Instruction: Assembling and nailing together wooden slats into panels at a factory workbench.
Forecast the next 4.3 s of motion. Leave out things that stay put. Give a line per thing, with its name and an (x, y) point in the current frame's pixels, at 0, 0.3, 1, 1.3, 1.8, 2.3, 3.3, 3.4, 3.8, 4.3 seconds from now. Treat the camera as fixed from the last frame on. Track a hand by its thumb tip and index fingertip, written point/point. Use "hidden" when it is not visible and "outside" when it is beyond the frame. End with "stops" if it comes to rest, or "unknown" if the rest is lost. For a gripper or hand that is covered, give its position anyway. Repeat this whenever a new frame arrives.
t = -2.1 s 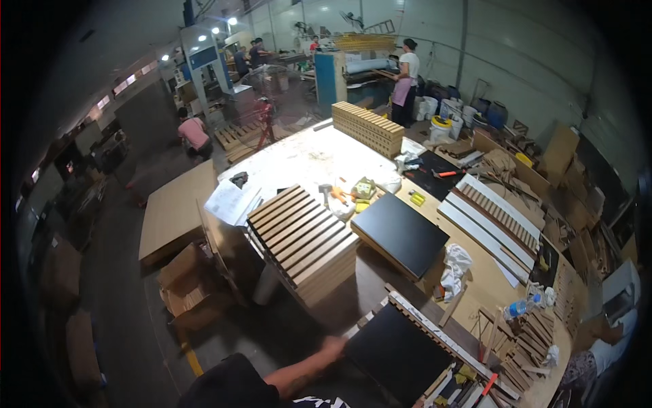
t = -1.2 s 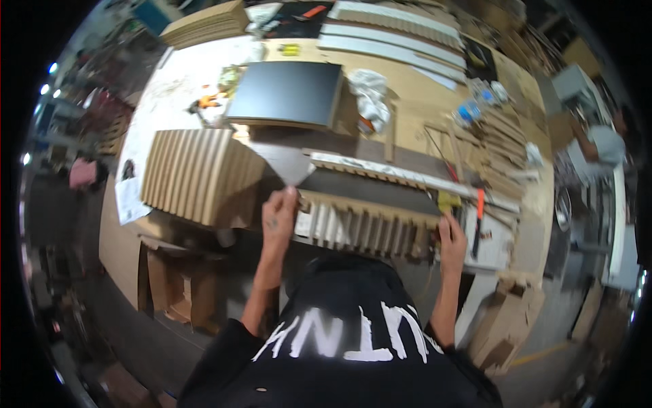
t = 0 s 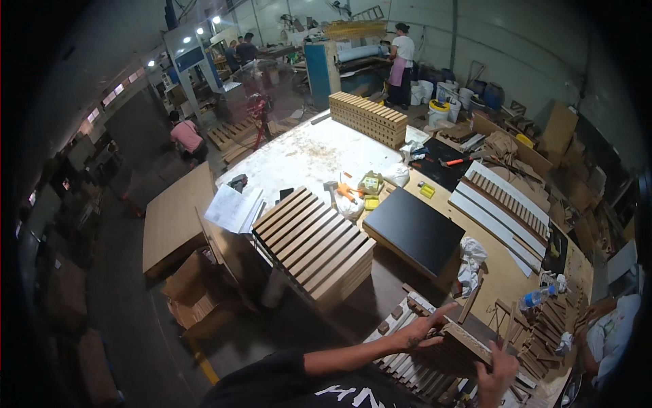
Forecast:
slatted wooden panel with black backing: (454, 345) (477, 342) (457, 346) (452, 348) (447, 353) (428, 347) (423, 333) (414, 333) (418, 339) (425, 336)
left hand: (439, 342)/(455, 310) (426, 344)/(435, 317) (447, 364)/(457, 325) (440, 375)/(452, 336) (424, 374)/(437, 343) (415, 341)/(409, 336) (424, 342)/(425, 321) (419, 346)/(420, 326) (429, 348)/(427, 329) (405, 332)/(395, 315)
right hand: (477, 369)/(491, 346) (486, 377)/(495, 368) (466, 352)/(456, 352) (464, 353)/(454, 353) (466, 358)/(458, 357) (452, 358)/(457, 356) (497, 385)/(504, 383) (492, 385)/(499, 379) (499, 375)/(503, 374) (489, 372)/(489, 372)

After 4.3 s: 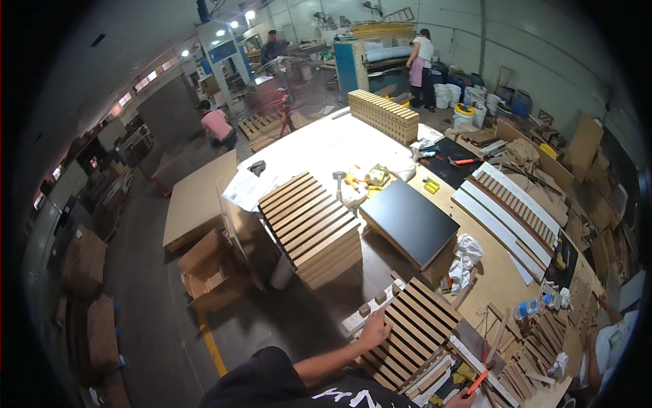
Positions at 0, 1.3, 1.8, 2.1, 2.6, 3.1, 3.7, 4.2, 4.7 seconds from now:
slatted wooden panel with black backing: (410, 333) (435, 320) (438, 325) (433, 326) (435, 328) (441, 326) (436, 320) (430, 318) (435, 325)
claw hammer with orange and black handle: (476, 385) (469, 393) (469, 393) (469, 393) (469, 393) (469, 403) (516, 373) (447, 283) (450, 288)
left hand: (390, 324)/(384, 306) (413, 297)/(407, 281) (405, 307)/(407, 286) (415, 302)/(413, 276) (416, 297)/(415, 279) (423, 279)/(427, 280) (419, 277)/(420, 272) (428, 300)/(421, 286) (430, 307)/(424, 287)
right hand: (468, 386)/(469, 386) (441, 348)/(460, 348) (446, 360)/(464, 353) (453, 361)/(474, 353) (458, 362)/(483, 351) (460, 405)/(472, 403) (503, 377)/(503, 376) (445, 303)/(454, 294) (449, 307)/(455, 301)

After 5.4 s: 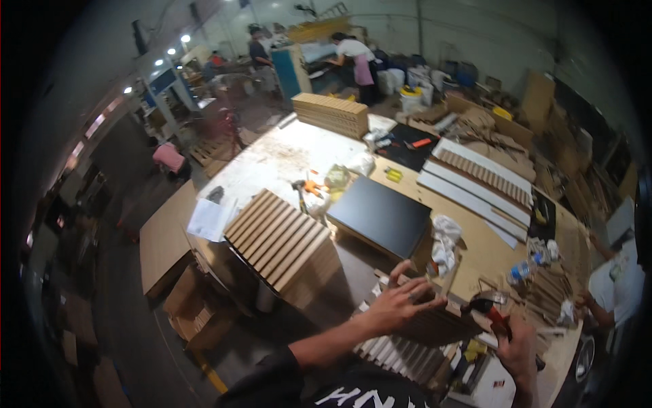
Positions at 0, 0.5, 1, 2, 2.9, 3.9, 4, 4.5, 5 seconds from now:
slatted wooden panel with black backing: (436, 316) (430, 308) (437, 313) (421, 308) (549, 124) (409, 322) (405, 321) stops
claw hammer with orange and black handle: (499, 322) (513, 316) (519, 326) (466, 350) hidden (448, 331) (443, 329) stops
left hand: (417, 306)/(444, 297) (424, 306)/(452, 299) (426, 317)/(462, 303) (377, 290)/(375, 260) (502, 37)/(498, 43) (394, 305)/(384, 298) (390, 302)/(386, 298) stops
right hand: (495, 324)/(500, 316) (505, 331)/(509, 317) (511, 336)/(515, 326) (452, 346)/(457, 335) unknown

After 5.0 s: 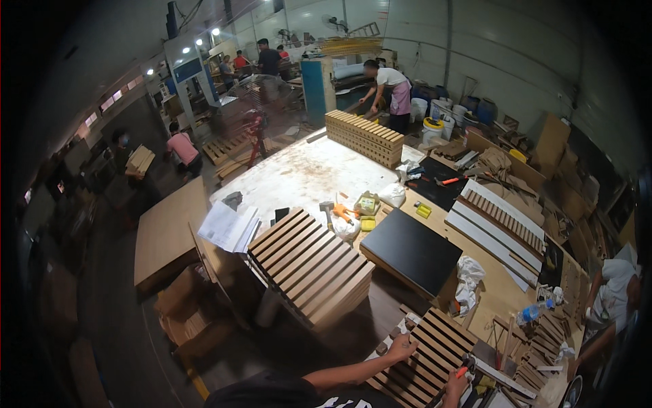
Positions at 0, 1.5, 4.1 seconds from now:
left hand: (418, 341)/(415, 337) (409, 351)/(409, 342) (405, 355)/(406, 343)

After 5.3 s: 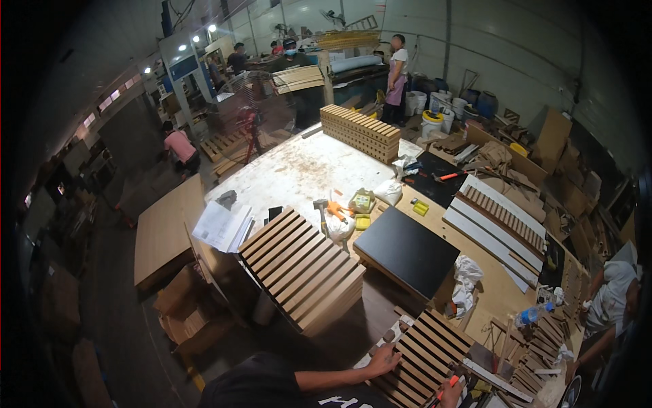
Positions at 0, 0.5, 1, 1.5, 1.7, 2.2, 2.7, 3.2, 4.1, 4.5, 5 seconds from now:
slatted wooden panel with black backing: (423, 359) (421, 362) (420, 361) (420, 363) (424, 370) (419, 361) (420, 366) (416, 371) (415, 368) (420, 364) (421, 365)
claw hammer with orange and black handle: (449, 386) (452, 390) (452, 389) (476, 390) outside (444, 402) (448, 402) (460, 397) (470, 378) (483, 370) (485, 346)
left hand: (402, 354)/(397, 348) (400, 355)/(396, 343) (398, 349)/(391, 345) (395, 353)/(393, 342) (394, 356)/(394, 351) (394, 352)/(390, 341) (395, 365)/(390, 350) (410, 340)/(404, 327) (412, 336)/(408, 323) (417, 323)/(418, 311) (446, 348)/(447, 341)
right hand: (446, 382)/(447, 382) (452, 383)/(453, 382) (451, 383)/(454, 382) (473, 392)/(471, 387) outside/(442, 406) (441, 401)/(435, 404) (442, 398)/(440, 401) (455, 395)/(450, 397) (470, 379)/(462, 382) (478, 373)/(472, 377) (485, 346)/(487, 348)

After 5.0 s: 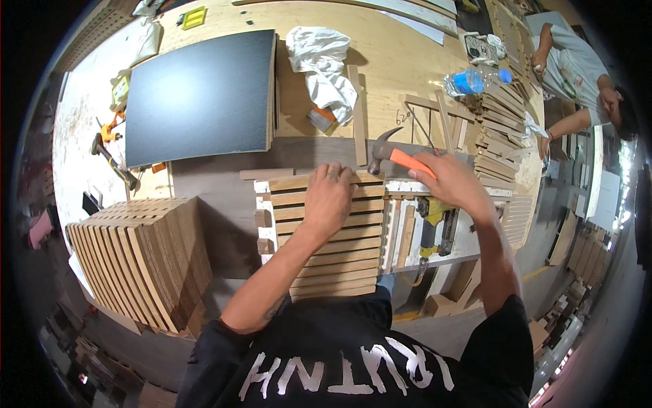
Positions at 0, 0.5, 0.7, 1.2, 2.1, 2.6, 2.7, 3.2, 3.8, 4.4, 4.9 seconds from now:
claw hammer with orange and black handle: (416, 165) (409, 158) (409, 155) (414, 180) (410, 212) (405, 214) (405, 215) (412, 204) (405, 208) (408, 201) (406, 201)
left hand: (352, 187)/(349, 175) (351, 185)/(348, 173) (346, 185)/(345, 174) (281, 188)/(277, 177) (287, 197)/(280, 181) (279, 198)/(275, 185) (282, 195)/(274, 180) (280, 202)/(280, 195) (287, 200)/(278, 182) (287, 199)/(280, 183) (285, 196)/(275, 178)
right hand: (415, 169)/(420, 164) (412, 161)/(409, 152) (412, 164)/(409, 154) (412, 188)/(412, 179) (405, 218)/(403, 227) (398, 223)/(395, 230) (400, 221)/(398, 228) (405, 211)/(403, 212) (402, 213)/(400, 219) (403, 207)/(402, 215) (402, 203)/(398, 204)

